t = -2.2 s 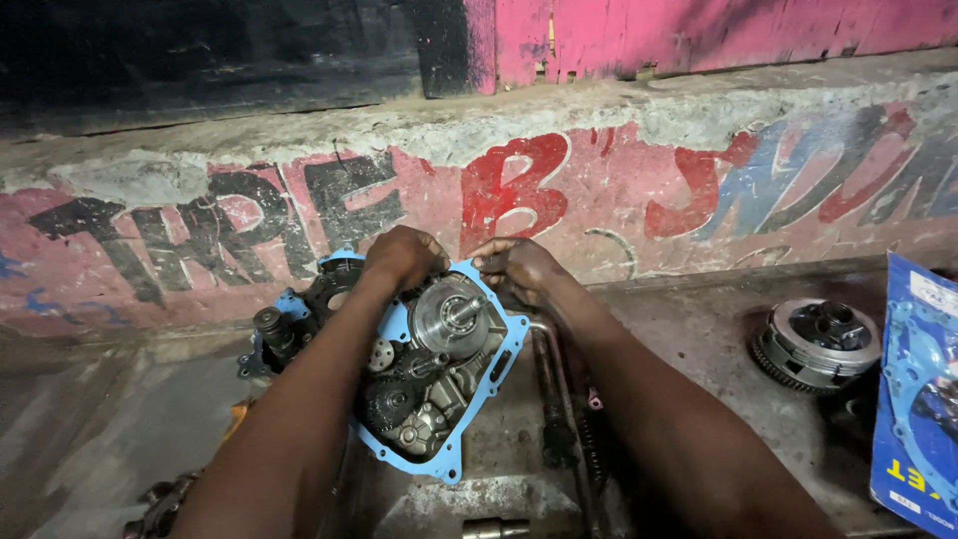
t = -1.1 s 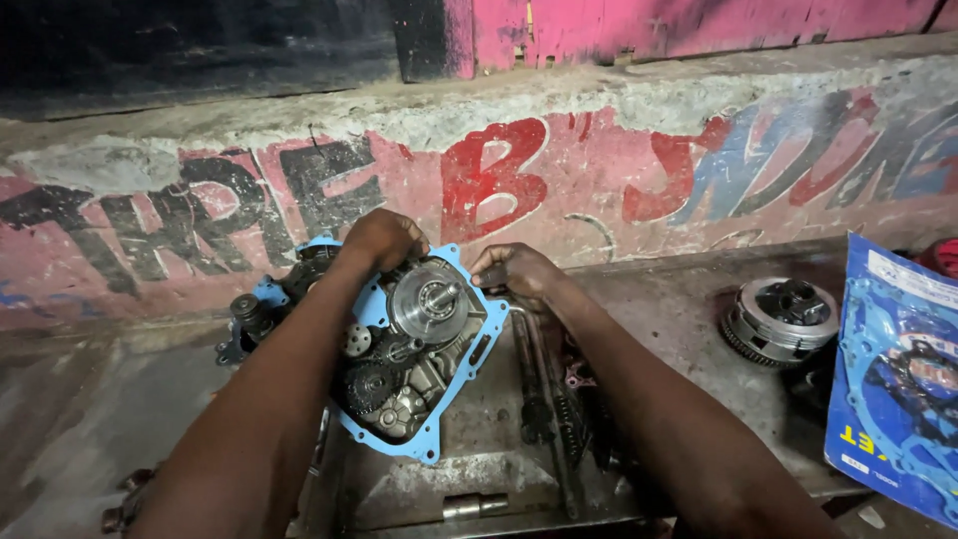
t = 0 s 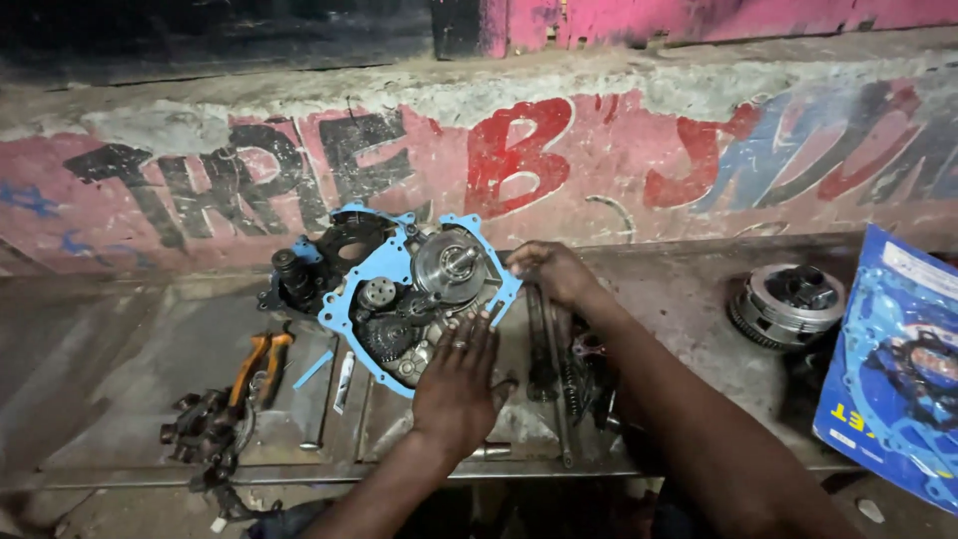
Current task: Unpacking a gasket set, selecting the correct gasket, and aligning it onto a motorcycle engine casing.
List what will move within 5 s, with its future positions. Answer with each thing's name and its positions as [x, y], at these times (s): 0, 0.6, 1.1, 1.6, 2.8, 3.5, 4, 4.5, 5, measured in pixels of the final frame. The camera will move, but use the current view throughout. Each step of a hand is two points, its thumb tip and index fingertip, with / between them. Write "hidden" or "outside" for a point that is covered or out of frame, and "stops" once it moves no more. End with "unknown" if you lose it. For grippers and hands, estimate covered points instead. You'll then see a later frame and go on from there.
blue engine gasket: [421, 308] [425, 303] [417, 304] [415, 309] [398, 295] [388, 311] [400, 311] [403, 311] [409, 309]
left hand: [516, 381]/[497, 330] [484, 433]/[476, 366] [465, 453]/[443, 382] [456, 471]/[433, 401] [374, 416]/[349, 341] [297, 372]/[301, 376] [311, 310]/[320, 292] stops
right hand: [510, 272]/[507, 268] [509, 287]/[522, 243] [470, 303]/[508, 277] [462, 331]/[502, 294] [373, 417]/[376, 368] [439, 364]/[446, 380] [351, 379]/[341, 364] [355, 367]/[346, 348] [358, 369]/[346, 350]

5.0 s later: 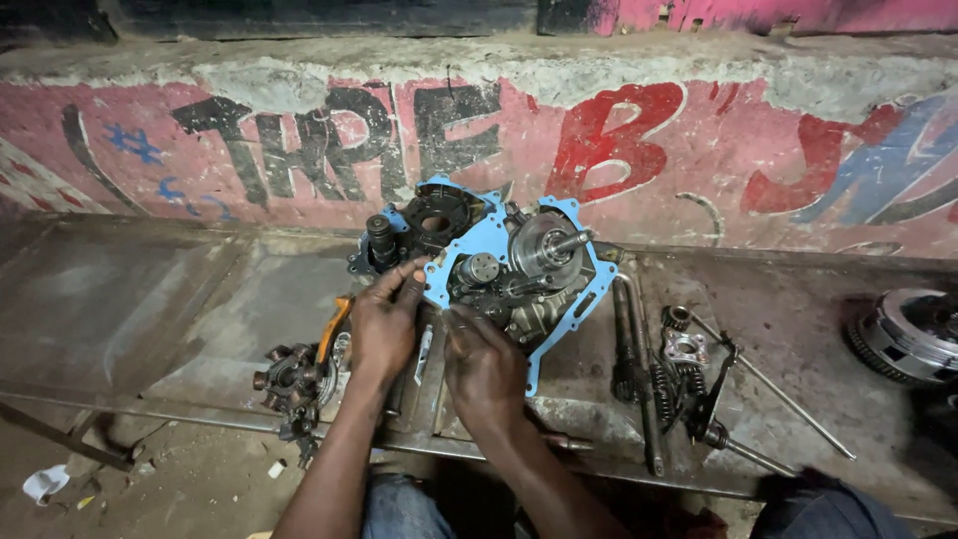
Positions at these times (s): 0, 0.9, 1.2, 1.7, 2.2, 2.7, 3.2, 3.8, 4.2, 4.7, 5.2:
small white sealant tube: [424, 353] [424, 353] [424, 353] [424, 353] [424, 347] [425, 341] [426, 335] [522, 301] [594, 329] [582, 336] [582, 345]
left hand: [418, 276]/[427, 261] [429, 269]/[439, 255] [429, 268]/[439, 255] [437, 273]/[436, 249] [474, 358]/[433, 305] [454, 359]/[446, 326] [412, 352]/[411, 349] [499, 321]/[505, 312] [584, 354]/[596, 365] [587, 342]/[588, 374] [573, 340]/[564, 365]
right hand: [450, 344]/[441, 322] [496, 376]/[490, 358] [509, 384]/[488, 362] [514, 381]/[510, 375] [547, 396]/[532, 383] [564, 397]/[545, 366] [535, 374]/[526, 358] [565, 308]/[556, 299] [595, 294]/[607, 345] [581, 319]/[587, 341] [592, 318]/[592, 336]

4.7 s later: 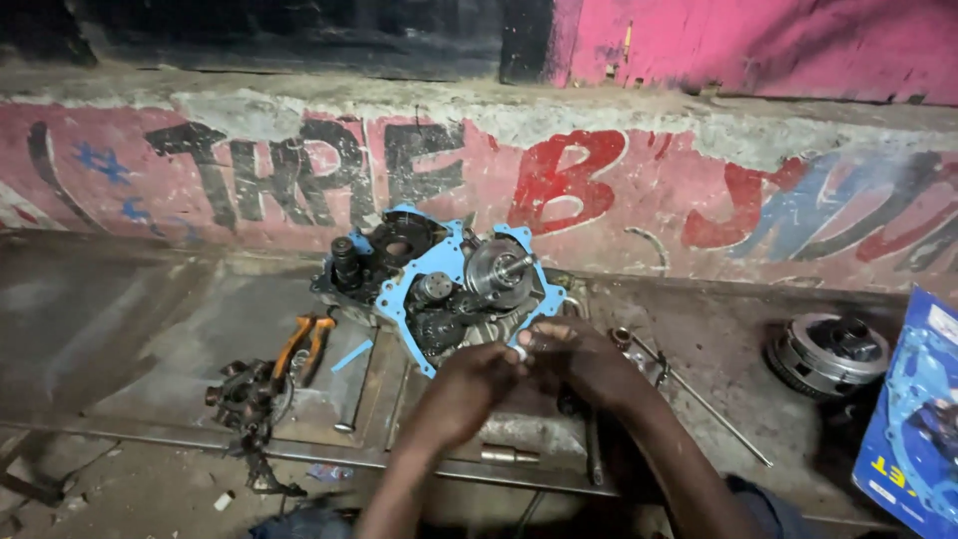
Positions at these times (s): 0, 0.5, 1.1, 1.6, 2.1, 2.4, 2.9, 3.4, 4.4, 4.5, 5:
small white sealant tube: [518, 352] [520, 362] [518, 355] [431, 325] [430, 340] [451, 358] [347, 300] [497, 344] [309, 314] [319, 324] [349, 310]
left hand: [522, 358]/[524, 388] [513, 357]/[504, 381] [512, 335]/[508, 385] [433, 305]/[455, 312] [435, 319]/[456, 321] [456, 332]/[478, 336] [339, 286]/[373, 293] [498, 340]/[489, 375] [298, 306]/[331, 305] [304, 308]/[331, 310] [337, 295]/[368, 305]
right hand: [520, 337]/[525, 358] [531, 337]/[530, 354] [537, 342]/[535, 339] [520, 383]/[518, 384] [535, 407]/[526, 388] [573, 320]/[566, 322] [514, 386]/[484, 376] [544, 358]/[518, 321] [533, 367]/[519, 345] [519, 386]/[508, 358] [505, 415]/[487, 372]

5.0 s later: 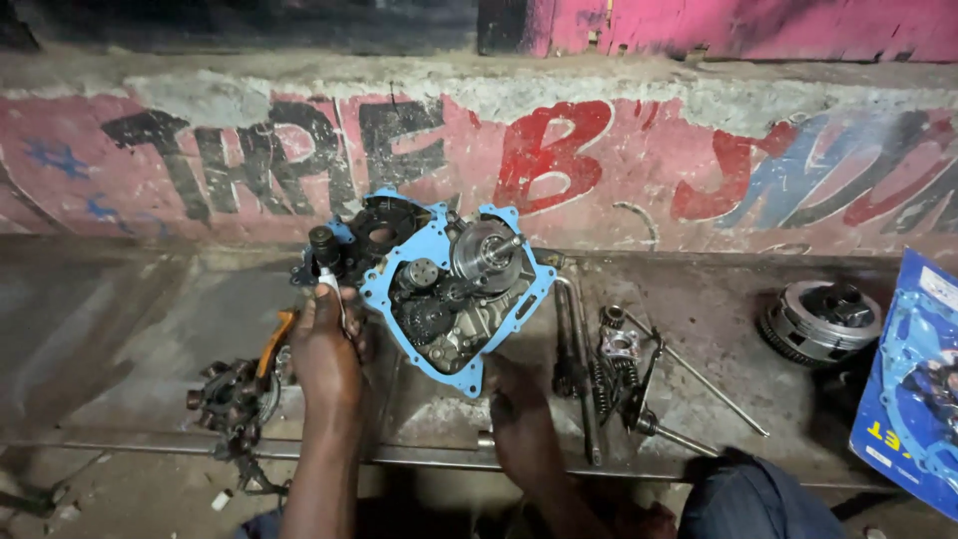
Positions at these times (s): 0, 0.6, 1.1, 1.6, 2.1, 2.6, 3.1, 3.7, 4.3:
small white sealant tube: [334, 296] [336, 286] [340, 289] [352, 274] [375, 279] [400, 340] [445, 384] [437, 390] [365, 355]
left hand: [320, 282]/[354, 291] [325, 281]/[358, 289] [328, 282]/[363, 289] [346, 280]/[375, 297] [372, 287]/[399, 304] [393, 338]/[417, 366] [436, 402]/[448, 381] [430, 395]/[431, 393] [359, 358]/[385, 379]
right hand: [502, 396]/[482, 353] [514, 415]/[484, 380] [510, 408]/[484, 360] [493, 410]/[475, 362] [495, 423]/[474, 371] [479, 428]/[459, 371] [460, 411]/[461, 368] [464, 418]/[458, 373] [470, 388]/[427, 363]

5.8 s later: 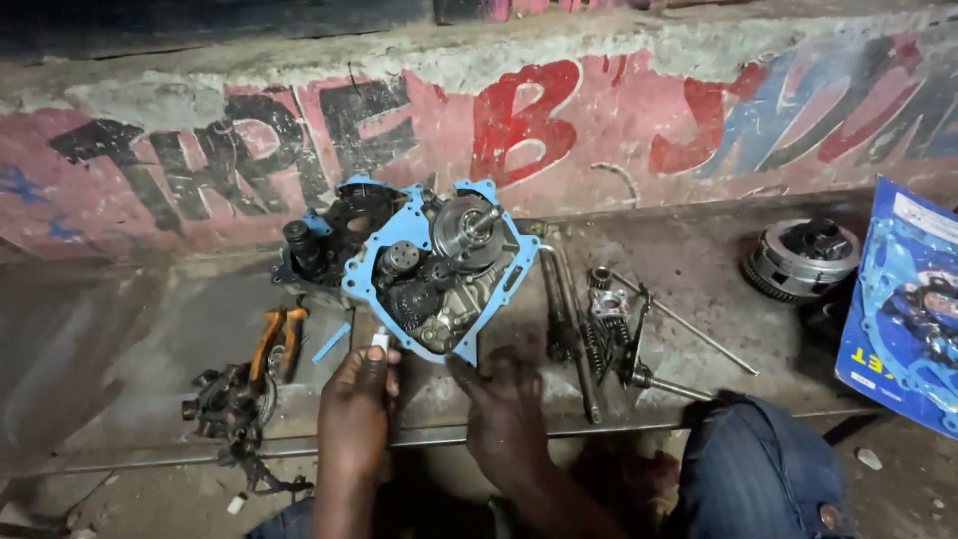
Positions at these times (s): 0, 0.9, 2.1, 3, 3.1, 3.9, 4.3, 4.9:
small white sealant tube: [379, 346] [426, 350] [415, 359] [443, 376] [442, 374] [410, 364] stops
left hand: [374, 350]/[400, 364] [426, 349]/[443, 367] [418, 354]/[424, 360] [450, 396]/[452, 376] [443, 400]/[451, 376] [408, 369]/[417, 364] stops
right hand: [482, 406]/[446, 358] [490, 410]/[464, 363] [504, 403]/[471, 370] [483, 390]/[475, 354] [483, 392]/[474, 358] [499, 389]/[466, 361] [497, 384]/[458, 357] [502, 392]/[463, 370]

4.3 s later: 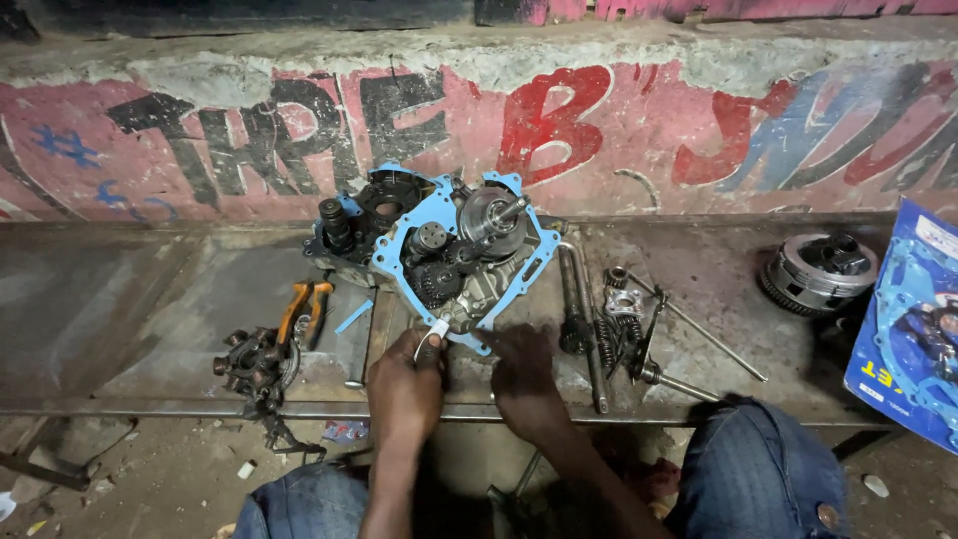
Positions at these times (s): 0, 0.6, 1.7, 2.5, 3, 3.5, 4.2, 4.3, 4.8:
small white sealant tube: [431, 335] [432, 337] [429, 336] [421, 328] [420, 329] [420, 329] [420, 323] [424, 328] [447, 320]
left hand: [429, 339]/[439, 341] [429, 338]/[437, 338] [428, 336]/[438, 340] [422, 331]/[430, 341] [419, 333]/[431, 339] [420, 330]/[432, 336] [420, 327]/[430, 336] [421, 328]/[429, 337] [446, 325]/[455, 338]
right hand: [510, 366]/[475, 336] [515, 373]/[479, 347] [513, 383]/[488, 336] [493, 376]/[473, 336] [507, 387]/[482, 346] [520, 396]/[497, 356] [517, 399]/[493, 352] [512, 394]/[493, 345] [535, 351]/[509, 311]

